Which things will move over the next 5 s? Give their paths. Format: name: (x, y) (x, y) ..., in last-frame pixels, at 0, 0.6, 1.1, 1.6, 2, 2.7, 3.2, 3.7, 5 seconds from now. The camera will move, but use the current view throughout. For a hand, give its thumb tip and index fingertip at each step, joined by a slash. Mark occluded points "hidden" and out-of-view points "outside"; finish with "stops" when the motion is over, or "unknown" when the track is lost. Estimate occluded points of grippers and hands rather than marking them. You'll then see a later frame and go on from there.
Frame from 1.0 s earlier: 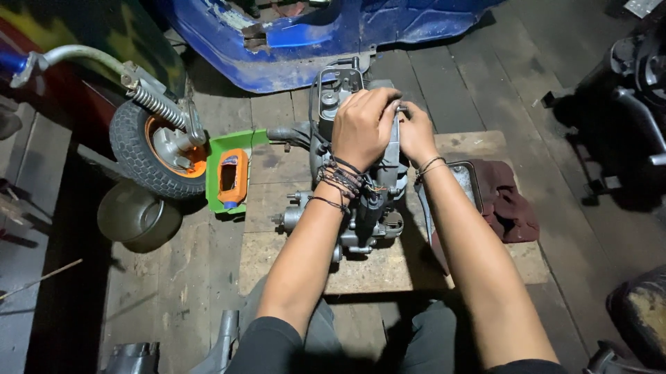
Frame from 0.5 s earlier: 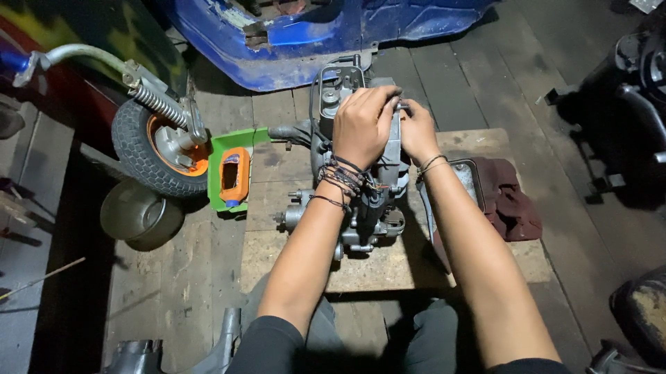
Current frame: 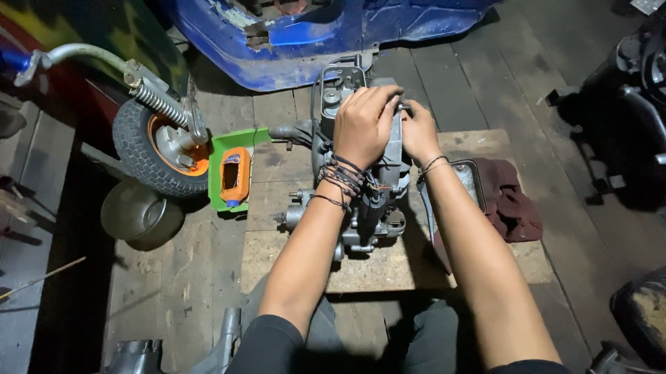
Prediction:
left hand: (396, 97)/(400, 92) (394, 103)/(402, 91) (396, 100)/(403, 92) (398, 99)/(403, 93) (399, 101)/(406, 96) (391, 83)/(394, 76) (395, 81)/(393, 81) (391, 105)/(393, 100) (382, 122)/(390, 114)

